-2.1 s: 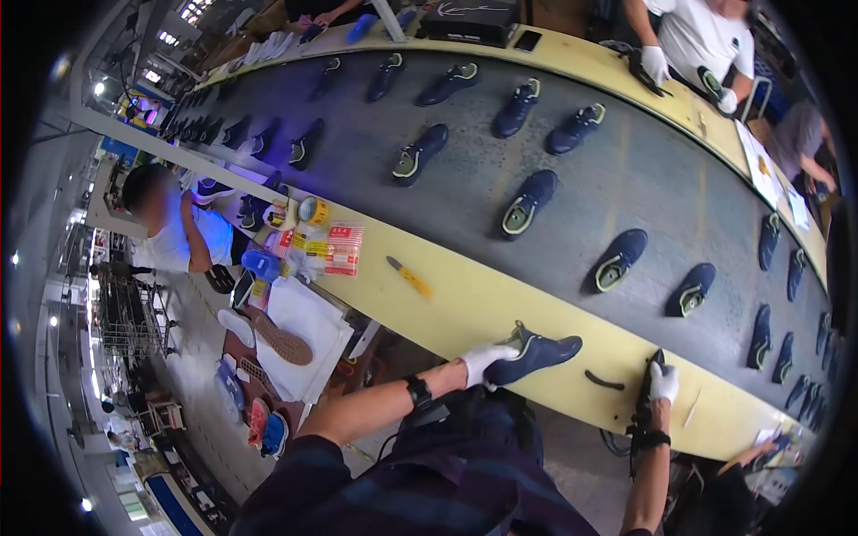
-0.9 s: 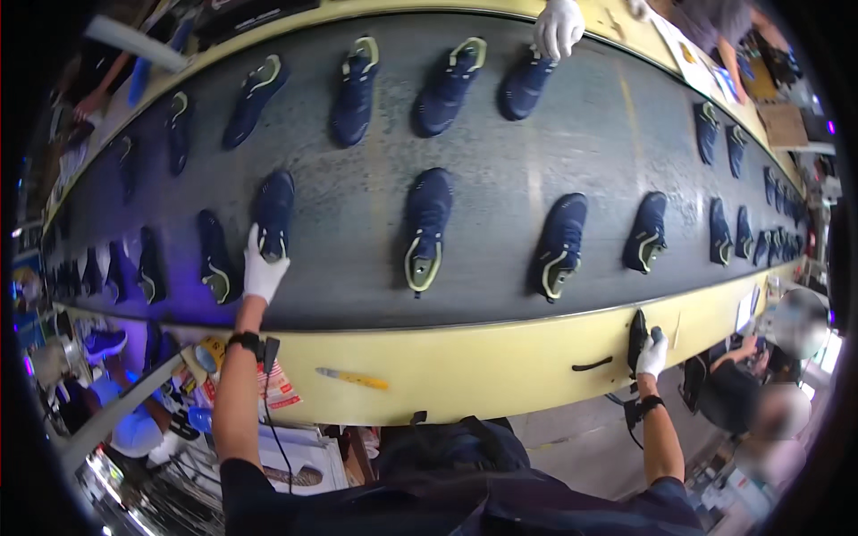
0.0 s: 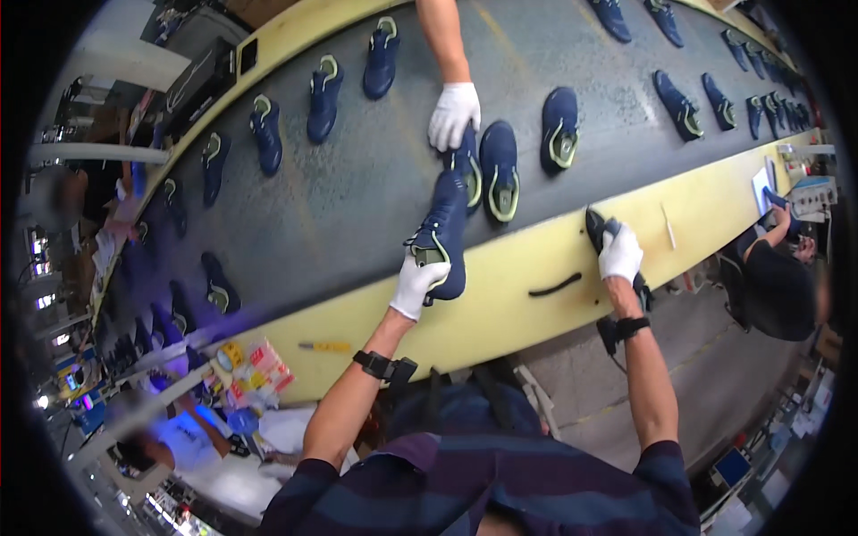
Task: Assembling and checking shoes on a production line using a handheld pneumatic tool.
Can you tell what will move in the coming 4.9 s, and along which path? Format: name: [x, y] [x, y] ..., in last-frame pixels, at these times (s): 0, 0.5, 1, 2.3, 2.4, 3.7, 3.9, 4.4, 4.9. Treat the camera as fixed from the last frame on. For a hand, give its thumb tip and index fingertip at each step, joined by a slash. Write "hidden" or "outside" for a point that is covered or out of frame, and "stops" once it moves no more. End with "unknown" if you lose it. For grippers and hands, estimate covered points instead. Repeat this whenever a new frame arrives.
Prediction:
navy sneaker with green lining: [442, 234] [497, 287] [502, 280] [503, 283] [504, 283] [551, 296] [552, 294] [521, 315] [509, 330]
black handheld pneumatic tool with hose: [607, 244] [602, 242] [524, 302] [538, 320] [540, 322] [630, 245] stops
left hand: [440, 261]/[435, 237] [482, 307]/[486, 299] [492, 314]/[491, 298] [492, 312]/[492, 299] [492, 312]/[493, 299] [542, 325]/[531, 285] [526, 330]/[510, 292] [504, 317]/[522, 309] [487, 293]/[519, 299]
right hand: [606, 231]/[612, 226] [586, 232]/[596, 227] [504, 311]/[524, 310] [519, 328]/[537, 327] [520, 330]/[538, 330] [551, 257]/[549, 259] [572, 248]/[544, 252] [541, 256]/[511, 266] [515, 342]/[529, 319]

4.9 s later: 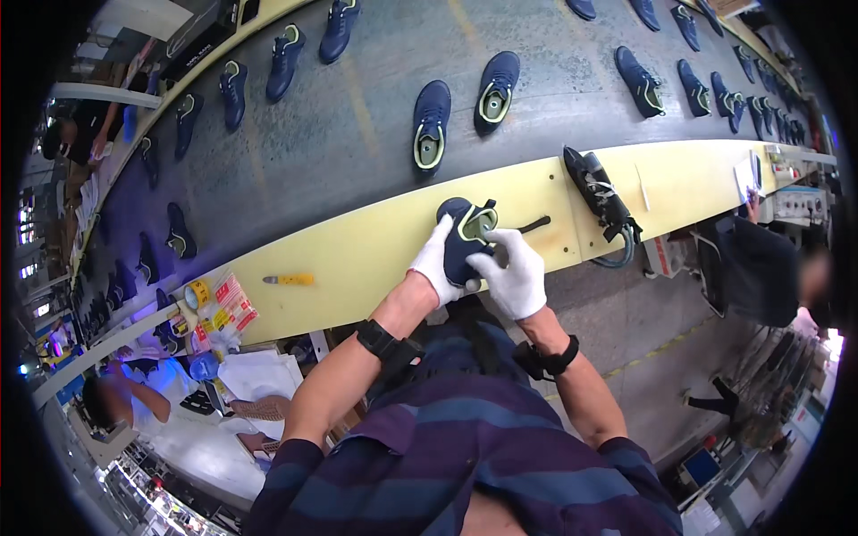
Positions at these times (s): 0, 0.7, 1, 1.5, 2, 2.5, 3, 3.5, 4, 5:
navy sneaker with green lining: [465, 241] [466, 228] [487, 227] [375, 216] [243, 166] stops
navy sneaker with green lining: [430, 126] [430, 126] [430, 126] [430, 126] [430, 126] [405, 124] [456, 183] [496, 207] [500, 208] [504, 206]
black handheld pneumatic tool with hose: [597, 189] [581, 184] [535, 238] [582, 192] [585, 198] [575, 183] [582, 188] [516, 215] [523, 216] [532, 223]
left hand: [448, 213]/[480, 221] [458, 199]/[483, 217] [469, 198]/[502, 212] [360, 218]/[399, 218] [320, 222]/[318, 197] [417, 147]/[402, 132] [438, 203]/[458, 194] [484, 243]/[480, 237] stops
right hand: [473, 259]/[488, 238] [565, 189]/[580, 186] [518, 255]/[543, 240] [565, 179]/[581, 179] [578, 182]/[589, 177] [570, 170]/[581, 165] [574, 171]/[584, 167] [495, 221]/[517, 223] [503, 226]/[524, 227] [510, 231]/[532, 232]

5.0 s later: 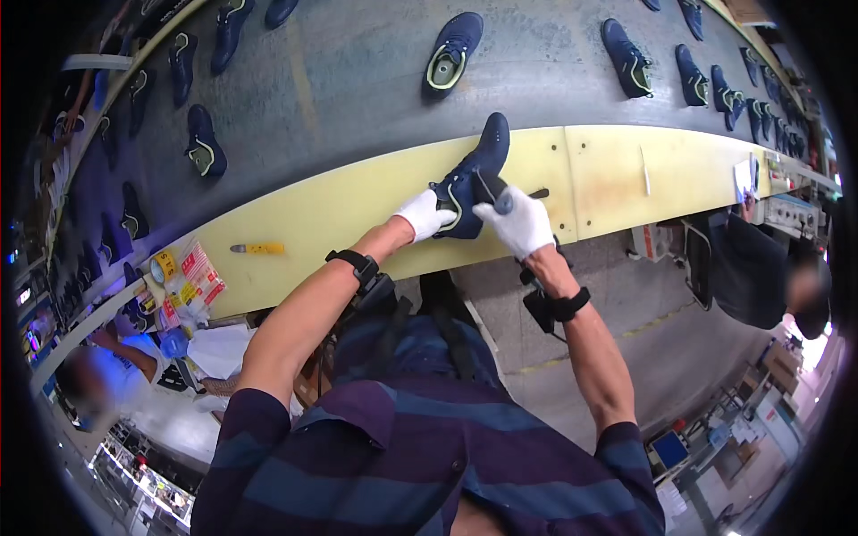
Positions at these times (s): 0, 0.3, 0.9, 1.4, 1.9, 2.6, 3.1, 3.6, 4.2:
navy sneaker with green lining: [472, 180] [472, 178] [469, 181] [477, 181] [481, 178] [479, 175] [500, 173] [513, 175] [512, 169]
black handheld pneumatic tool with hose: [500, 201] [485, 189] [505, 217] [495, 190] [500, 177] [507, 180] [578, 166] [603, 161] [603, 161]
left hand: [454, 216]/[441, 206] [453, 215]/[438, 208] [452, 214]/[444, 206] [452, 213]/[439, 205] [457, 216]/[439, 210] [459, 216]/[442, 208] [473, 215]/[453, 194] [492, 227]/[472, 186] [481, 213]/[471, 191]
right hand: [476, 208]/[501, 209] [462, 199]/[487, 198] [480, 227]/[504, 230] [470, 206]/[494, 209] [475, 190]/[500, 199] [480, 195]/[505, 201] [553, 164]/[570, 168] [493, 209]/[497, 195] [489, 201]/[497, 194]

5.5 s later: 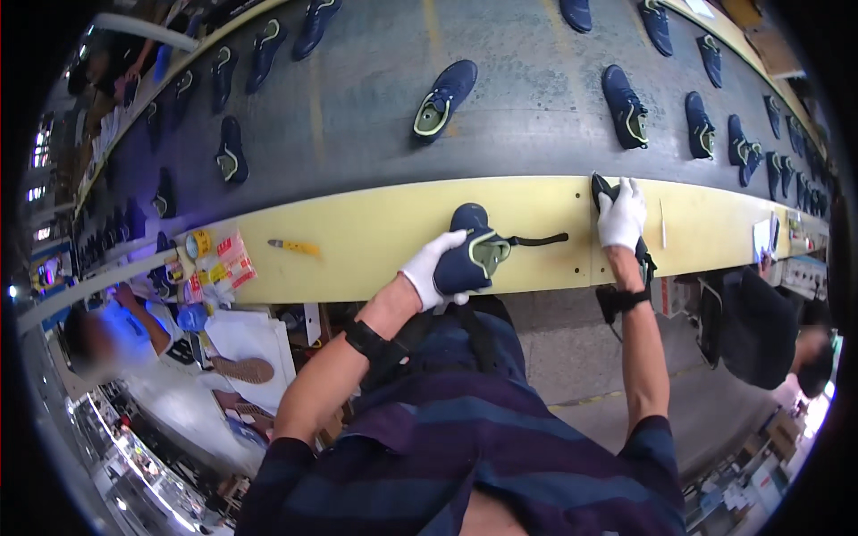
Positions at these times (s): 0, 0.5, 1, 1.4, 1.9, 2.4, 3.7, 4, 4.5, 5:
navy sneaker with green lining: [469, 252] [516, 245] [504, 250] [468, 222] [467, 212] [478, 198] [347, 70] [342, 101] [330, 102] [330, 102]
navy sneaker with green lining: [444, 100] [444, 100] [444, 100] [444, 100] [444, 100] [444, 100] [444, 100] [444, 100] [448, 99] [546, 212]
black handheld pneumatic tool with hose: [611, 212] [620, 243] [583, 269] [515, 229] [478, 229] [572, 218] [600, 228] [604, 230] [601, 220] [601, 210]
left hand: [465, 230]/[486, 249] [500, 212]/[524, 227] [498, 228]/[505, 246] [456, 252]/[439, 230] [457, 259]/[444, 245] [486, 263]/[470, 214] [351, 117]/[339, 81] [343, 130]/[324, 113] [438, 136]/[415, 108] [506, 246]/[504, 198]
right hand: [606, 197]/[617, 186] [596, 253]/[616, 246] [563, 273]/[588, 270] [498, 244]/[524, 236] [465, 245]/[485, 233] [551, 216]/[569, 217] [598, 211]/[608, 214] [601, 214]/[613, 217] [591, 207]/[605, 215] [588, 202]/[601, 204]

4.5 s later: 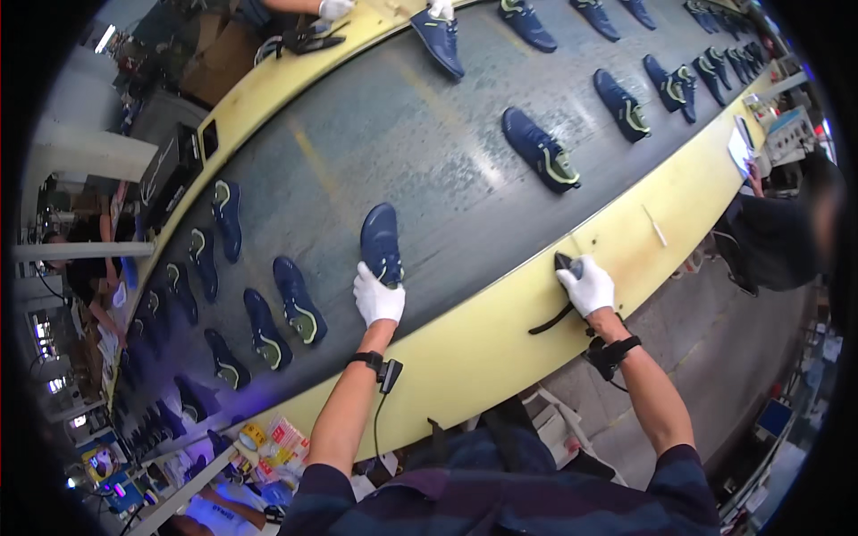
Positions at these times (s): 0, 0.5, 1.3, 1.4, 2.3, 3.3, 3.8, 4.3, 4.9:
navy sneaker with green lining: [382, 248] [518, 310] [535, 308] [540, 308] [535, 294] [511, 295] stops
black handheld pneumatic tool with hose: [575, 277] [570, 270] [595, 254] [601, 248] [620, 269] [604, 243] [535, 320] [538, 299] [541, 304]
left hand: [395, 279]/[361, 264] [502, 351]/[480, 311] [518, 348]/[488, 315] [520, 347]/[491, 315] [517, 331]/[504, 318] [495, 326]/[481, 313] [493, 332]/[476, 316] [493, 330]/[480, 312] [492, 329]/[477, 308]
right hand: [560, 272]/[577, 267] [555, 271]/[568, 260] [571, 266]/[585, 258] [578, 254]/[592, 247] [516, 327]/[519, 320] [589, 221]/[599, 211] [514, 328]/[531, 321] [516, 307]/[532, 305] [521, 315]/[535, 314]

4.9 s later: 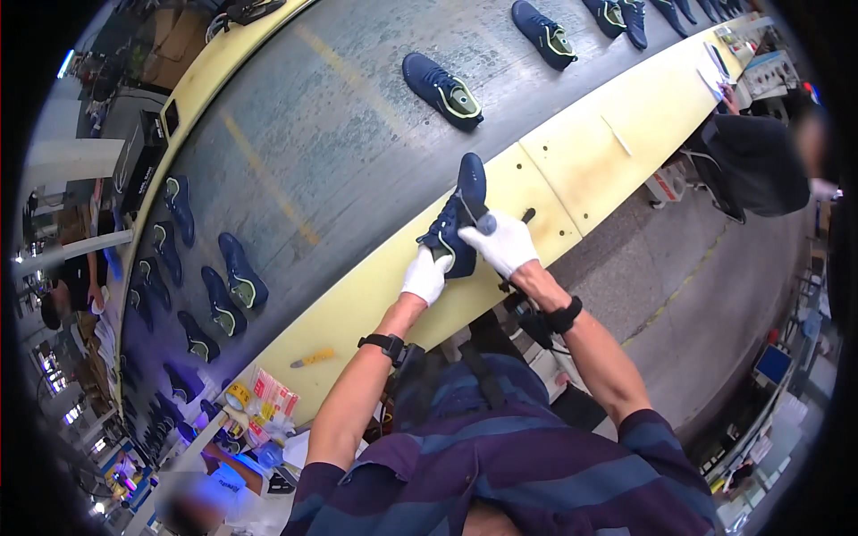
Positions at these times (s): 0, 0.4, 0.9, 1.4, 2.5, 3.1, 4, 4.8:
navy sneaker with green lining: [456, 218] [457, 216] [460, 213] [462, 219] [476, 214] [471, 218] [504, 236] [471, 256]
black handheld pneumatic tool with hose: [481, 221] [485, 241] [473, 225] [505, 259] [504, 229] [511, 262] [575, 162] [575, 162]
left hand: [445, 256]/[430, 238] [450, 257]/[439, 243] [453, 257]/[445, 243] [454, 256]/[443, 248] [465, 251]/[451, 245] [461, 250]/[457, 248] [510, 270]/[490, 234] [472, 281]/[466, 275]
right hand: [463, 235]/[481, 235] [471, 256]/[487, 251] [456, 243]/[472, 233] [491, 273]/[507, 267] [494, 243]/[515, 238] [506, 273]/[521, 265] [494, 212]/[492, 213] [522, 198]/[510, 199]

